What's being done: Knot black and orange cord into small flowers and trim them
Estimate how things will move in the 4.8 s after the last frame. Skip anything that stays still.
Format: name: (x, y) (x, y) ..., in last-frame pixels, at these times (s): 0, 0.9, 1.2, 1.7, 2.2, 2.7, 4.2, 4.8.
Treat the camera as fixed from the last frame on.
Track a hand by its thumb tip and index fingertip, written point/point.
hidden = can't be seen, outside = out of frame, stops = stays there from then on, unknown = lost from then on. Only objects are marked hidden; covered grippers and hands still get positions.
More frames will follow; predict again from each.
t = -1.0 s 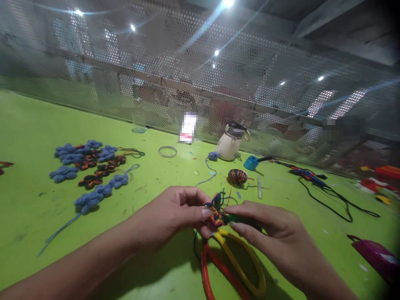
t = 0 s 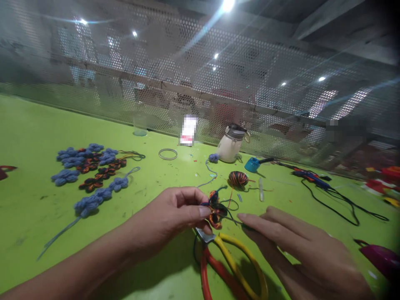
black and orange cord flower: (216, 210) (214, 205) (213, 202) (213, 206) (211, 209) (215, 215) (209, 205) (207, 204)
green-handled crochet hook: (251, 226) (243, 228) (242, 228) (225, 220) (210, 235) (206, 237) (209, 235) (220, 224)
left hand: (214, 211)/(214, 213) (212, 204)/(207, 208) (211, 203)/(207, 206) (210, 205)/(208, 207) (212, 206)/(210, 210) (219, 215)/(212, 216) (211, 206)/(206, 208) (208, 195)/(205, 208)
right hand: (258, 238)/(238, 223) (249, 240)/(230, 218) (243, 235)/(228, 218) (223, 227)/(216, 217) (208, 223)/(206, 225) (220, 209)/(213, 209) (208, 211)/(210, 225) (224, 225)/(229, 238)

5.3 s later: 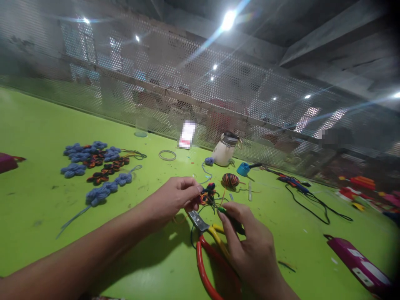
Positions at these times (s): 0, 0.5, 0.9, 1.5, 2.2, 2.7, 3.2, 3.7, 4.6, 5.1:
black and orange cord flower: (207, 196) (208, 198) (208, 201) (212, 206) (213, 204) (213, 211) (215, 209) (213, 209) (203, 202) (204, 204)
green-handled crochet hook: (227, 216) (230, 221) (228, 217) (238, 225) (233, 219) (249, 215) (242, 228) (239, 218) hidden hidden
left hand: (208, 189)/(205, 199) (208, 190)/(206, 202) (208, 191)/(205, 205) (211, 194)/(206, 208) (213, 197)/(209, 206) (213, 202)/(214, 212) (216, 201)/(215, 202) (212, 211)/(215, 206) (207, 209)/(210, 195) (207, 208)/(211, 197)
right hand: (224, 218)/(221, 210) (226, 222)/(222, 220) (235, 229)/(225, 220) (237, 231)/(234, 229) (212, 217)/(214, 227) (226, 212)/(229, 218) (221, 217)/(222, 224) (221, 213)/(222, 220) (215, 218)/(212, 234) (211, 218)/(210, 236)

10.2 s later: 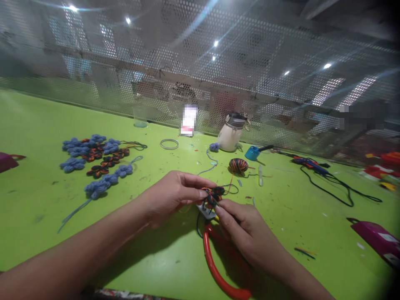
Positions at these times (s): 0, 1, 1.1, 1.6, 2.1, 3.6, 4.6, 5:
black and orange cord flower: (212, 197) (216, 195) (214, 193) (211, 196) (212, 192) (213, 192) (204, 195) (204, 196)
left hand: (211, 197)/(218, 187) (217, 192)/(219, 192) (215, 186)/(218, 195) (213, 185)/(211, 193) (212, 182)/(214, 189) (214, 180)/(213, 187) (210, 184)/(208, 191) (210, 185)/(211, 190)
right hand: (216, 210)/(215, 226) (218, 208)/(214, 221) (218, 208)/(212, 220) (215, 210)/(212, 224) (217, 207)/(217, 227) (213, 205)/(207, 217) (223, 218)/(211, 204) (228, 239)/(211, 244)

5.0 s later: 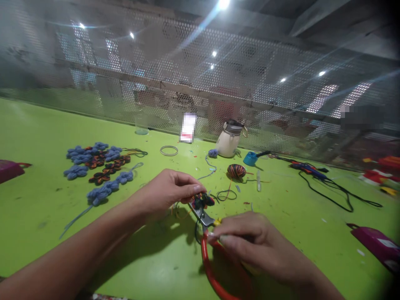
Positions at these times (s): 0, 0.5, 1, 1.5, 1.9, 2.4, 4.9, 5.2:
black and orange cord flower: (202, 201) (210, 197) (208, 201) (210, 209) (210, 211) (201, 196) (156, 180) (156, 180)
green-handled crochet hook: (224, 211) (233, 208) (235, 213) (230, 205) (232, 200) (238, 193) (258, 186) (258, 186)
left hand: (207, 190)/(209, 196) (209, 197)/(211, 186) (210, 201)/(211, 195) (217, 209)/(216, 208) (215, 218)/(217, 204) (206, 194)/(203, 196) (139, 162)/(134, 153) unknown
right hand: (224, 243)/(207, 248) (218, 208)/(216, 214) (216, 212)/(217, 223) (216, 203)/(218, 217) (221, 200)/(226, 216) (226, 188)/(224, 199) (251, 184)/(254, 179) unknown

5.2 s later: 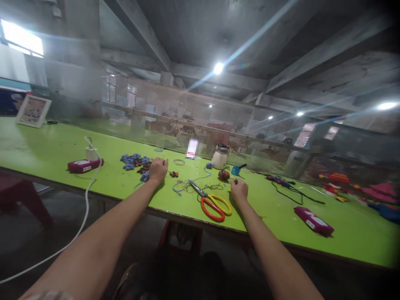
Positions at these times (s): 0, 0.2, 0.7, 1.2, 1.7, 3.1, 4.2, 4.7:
ball of black and orange cord: (224, 175) (224, 175) (224, 175) (221, 173) (218, 158) hidden (246, 167) hidden

